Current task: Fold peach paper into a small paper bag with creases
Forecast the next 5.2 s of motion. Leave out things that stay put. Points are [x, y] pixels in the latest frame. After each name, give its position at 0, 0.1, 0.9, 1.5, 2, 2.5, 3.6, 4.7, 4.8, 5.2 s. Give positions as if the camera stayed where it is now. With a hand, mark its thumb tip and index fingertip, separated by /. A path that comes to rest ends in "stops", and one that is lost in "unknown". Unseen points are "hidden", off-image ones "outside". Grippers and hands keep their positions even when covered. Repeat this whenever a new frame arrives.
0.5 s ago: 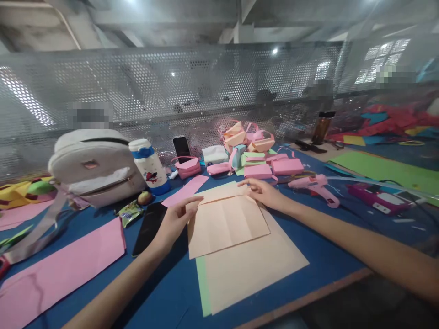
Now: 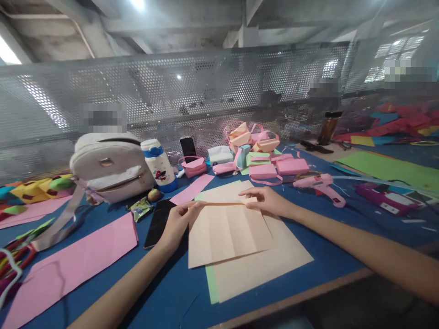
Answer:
creased peach paper sheet: [228, 232] [228, 234] [228, 235] [238, 252] [247, 249] [243, 256] [243, 255] [245, 259] [245, 258] [247, 262]
left hand: [204, 203]/[206, 205] [203, 204]/[205, 208] [203, 202]/[204, 207] [218, 211]/[216, 203] [224, 218]/[221, 203] [217, 224]/[214, 225] [211, 213]/[208, 229] [216, 214]/[199, 230] [216, 214]/[200, 231] [217, 221]/[207, 237]
right hand: [246, 203]/[239, 196] [245, 206]/[239, 199] [246, 196]/[256, 206] [238, 202]/[236, 208] [235, 202]/[239, 203] [247, 212]/[246, 216] [233, 210]/[238, 211] [235, 204]/[235, 200] [235, 204]/[235, 201] [240, 217]/[240, 212]

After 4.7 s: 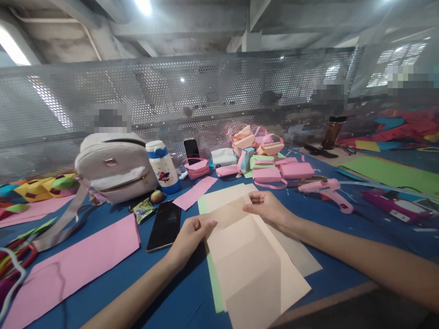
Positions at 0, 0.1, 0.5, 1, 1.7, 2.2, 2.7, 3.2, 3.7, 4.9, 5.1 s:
creased peach paper sheet: [252, 265] [252, 265] [253, 268] [250, 273] [252, 277] [256, 280] [248, 265] [247, 265] [249, 264] [243, 264] [243, 261]
left hand: [221, 218]/[204, 234] [221, 218]/[204, 234] [222, 224]/[211, 241] [213, 233]/[227, 231] [225, 252]/[233, 247] [216, 234]/[234, 228] [221, 217]/[225, 219] [219, 220]/[225, 218] [217, 233]/[226, 234] [228, 247]/[235, 245] [229, 252]/[237, 250]
right hand: [241, 207]/[240, 204] [241, 207]/[240, 204] [245, 221]/[245, 216] [255, 218]/[246, 225] [251, 229]/[249, 231] [239, 233]/[236, 232] [233, 219]/[232, 223] [233, 219]/[233, 223] [234, 230]/[238, 234] [243, 248]/[250, 252] unknown

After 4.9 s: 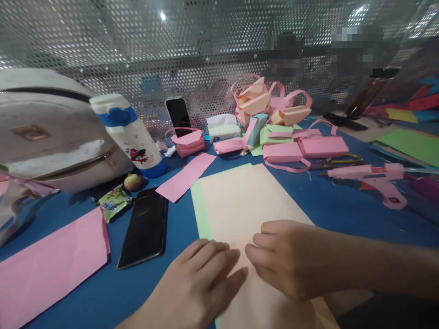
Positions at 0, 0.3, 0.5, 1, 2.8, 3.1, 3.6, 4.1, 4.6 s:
creased peach paper sheet: [264, 302] [265, 298] [266, 295] [273, 297] [288, 300] [285, 310] [272, 279] [267, 268] [263, 268]
left hand: [240, 277]/[249, 268] [241, 284]/[251, 272] [241, 293]/[253, 274] [234, 304]/[251, 280] outside/[291, 326] outside [241, 302]/[246, 253] outside/[305, 310] outside/[303, 313]

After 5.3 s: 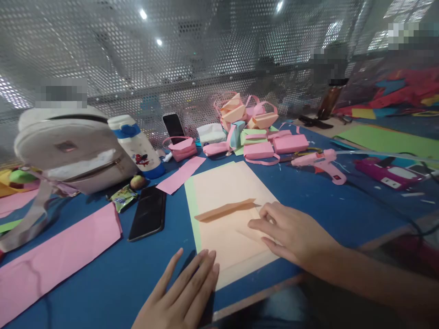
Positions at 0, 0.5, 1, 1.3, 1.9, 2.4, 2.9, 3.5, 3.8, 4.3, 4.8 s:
creased peach paper sheet: [232, 239] [234, 240] [237, 240] [232, 241] [228, 232] [229, 239] [231, 239] [232, 242] [232, 236] [233, 232] [241, 241]
white tissue: hidden hidden hidden hidden hidden hidden hidden hidden [212, 126] [208, 115] [268, 166]
left hand: [222, 321]/[222, 271] [232, 245]/[233, 239] [229, 241]/[234, 248] [225, 239]/[231, 242] [236, 275]/[250, 256] [211, 325]/[231, 283] [214, 303]/[227, 284] [198, 140]/[208, 137] [212, 123]/[207, 118] [202, 95]/[197, 92] [251, 141]/[245, 154]
right hand: [267, 234]/[251, 228] [265, 231]/[258, 225] [266, 227]/[270, 236] [259, 239]/[242, 236] [264, 245]/[241, 234] [285, 238]/[254, 225] [289, 242]/[264, 239] [286, 226]/[266, 221] [287, 228]/[268, 228] [286, 227]/[269, 229] [297, 216]/[299, 190]

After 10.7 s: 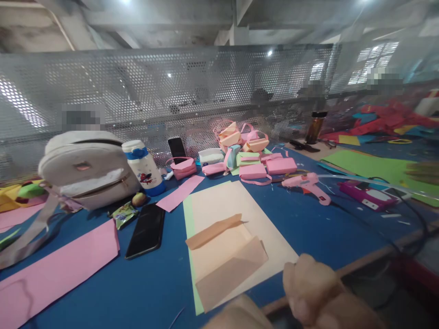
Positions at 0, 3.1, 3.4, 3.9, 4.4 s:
creased peach paper sheet: [225, 258] hidden [220, 257] [223, 261] [217, 221]

